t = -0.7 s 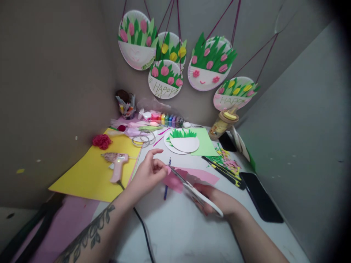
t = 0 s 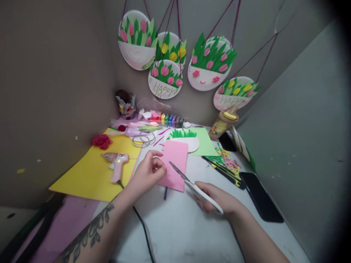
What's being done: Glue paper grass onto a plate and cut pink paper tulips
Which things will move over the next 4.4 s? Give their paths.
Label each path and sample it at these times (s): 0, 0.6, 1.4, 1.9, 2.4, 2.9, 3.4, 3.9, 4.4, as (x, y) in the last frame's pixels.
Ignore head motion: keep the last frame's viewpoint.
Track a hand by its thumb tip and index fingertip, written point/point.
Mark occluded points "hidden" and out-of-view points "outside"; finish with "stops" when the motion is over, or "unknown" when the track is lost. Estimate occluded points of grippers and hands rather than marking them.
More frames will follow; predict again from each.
white-handled scissors: (196, 189) (209, 162) (195, 171) (195, 171) (199, 169) (195, 167) (193, 166) (193, 168) (189, 172)
left hand: (167, 167)/(163, 157) (167, 164)/(167, 160) (178, 176)/(178, 166) (185, 184)/(181, 179) (175, 175)/(174, 170) (165, 163)/(166, 162) (170, 164)/(164, 158) (172, 169)/(171, 157) (172, 166)/(169, 159)
right hand: (205, 209)/(200, 200) (204, 173)/(211, 168) (182, 183)/(187, 178) (184, 183)/(188, 178) (188, 176)/(191, 174) (187, 171)/(191, 171) (185, 172)/(189, 171) (185, 173)/(189, 173) (183, 180)/(185, 180)

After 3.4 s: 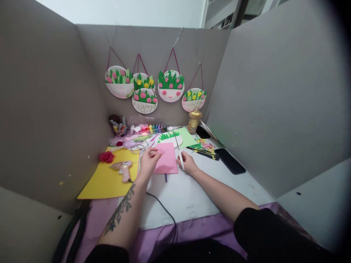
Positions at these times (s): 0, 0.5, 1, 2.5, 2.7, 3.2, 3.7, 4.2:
white-handled scissors: (180, 155) (181, 156) (179, 158) (174, 172) stops
right hand: (176, 160)/(179, 159) (176, 160)/(179, 160) (176, 165)/(177, 165) (177, 183)/(173, 180) stops

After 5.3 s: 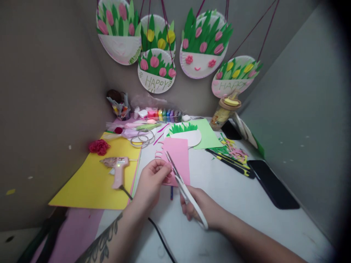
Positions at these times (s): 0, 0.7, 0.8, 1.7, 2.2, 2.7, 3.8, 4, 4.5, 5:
white-handled scissors: (185, 189) (185, 190) (185, 190) (186, 190) (186, 190) (186, 190) (211, 165) (205, 167) (208, 160) (207, 151)
small pink paper petal: (169, 171) (171, 171) (171, 171) (168, 168) (167, 166) (167, 167) (172, 171) (188, 183) (197, 173) (205, 166)
left hand: (173, 164)/(168, 168) (173, 165)/(169, 169) (173, 166)/(169, 169) (170, 164)/(166, 165) (174, 166)/(168, 165) (174, 167)/(167, 165) (178, 176)/(177, 164) (185, 184)/(180, 168) (163, 169)/(163, 163) (158, 169)/(154, 158)
right hand: (184, 212)/(183, 204) (186, 212)/(183, 204) (185, 213)/(183, 204) (191, 214)/(185, 205) (191, 213)/(185, 204) (189, 213)/(184, 205) (202, 174)/(208, 172) (193, 182)/(196, 176) (199, 173)/(203, 168) (207, 161)/(211, 160)

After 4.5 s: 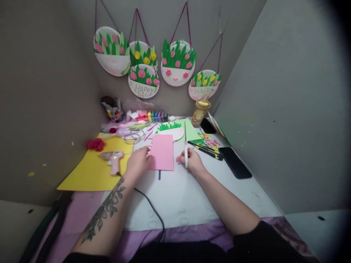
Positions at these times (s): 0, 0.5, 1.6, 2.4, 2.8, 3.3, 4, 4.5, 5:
white-handled scissors: (186, 148) (187, 143) (197, 149) stops
pink paper sheet: (162, 152) (161, 152) (156, 140) (159, 153) (160, 152) (158, 158) (156, 157) stops
small pink paper petal: (178, 159) (184, 153) (184, 153) (184, 153) (184, 153) (184, 153) hidden hidden hidden
blue pencil: (160, 175) (160, 175) (160, 175) (195, 177) (174, 165) (181, 168) (178, 162) (180, 152) (181, 152)
left hand: (151, 157)/(151, 153) (148, 159)/(145, 151) (148, 145)/(146, 142) (161, 165)/(162, 165) (156, 158)/(156, 148) (158, 161)/(156, 156) (165, 167)/(165, 164) (165, 166)/(162, 156) (152, 162)/(157, 162)
right hand: (180, 158)/(183, 155) (187, 151)/(190, 149) (200, 150)/(202, 151) (192, 170)/(187, 173) (169, 175)/(167, 162) (175, 176)/(168, 164) (173, 165)/(167, 157) (176, 151)/(172, 152) (168, 153)/(170, 156)

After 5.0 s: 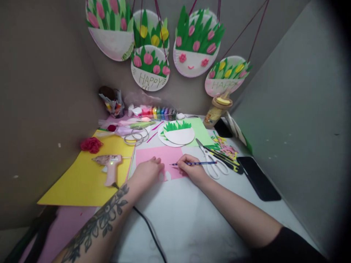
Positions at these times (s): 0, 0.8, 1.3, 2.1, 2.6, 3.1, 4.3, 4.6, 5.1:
blue pencil: (194, 164) (197, 171) (198, 171) (196, 170) (196, 169) (197, 169) (199, 169) (200, 167) (196, 170)
left hand: (156, 171)/(162, 170) (161, 175)/(170, 173) stops
right hand: (177, 162)/(178, 165) (180, 172)/(180, 172) (180, 173)/(180, 174) (180, 172)/(179, 173) (180, 171)/(179, 171) (181, 170)/(179, 171) (182, 171)/(182, 172) (182, 172)/(183, 173) (181, 171)/(179, 171)

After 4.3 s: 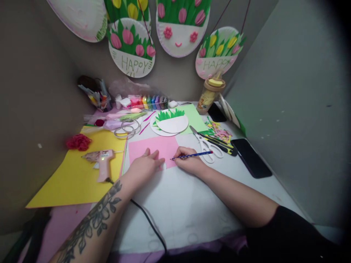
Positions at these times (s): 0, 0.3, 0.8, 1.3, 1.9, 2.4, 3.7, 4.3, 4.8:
blue pencil: (192, 156) (193, 153) (190, 156) (190, 156) (190, 156) (190, 156) (190, 155) (199, 162) (192, 159)

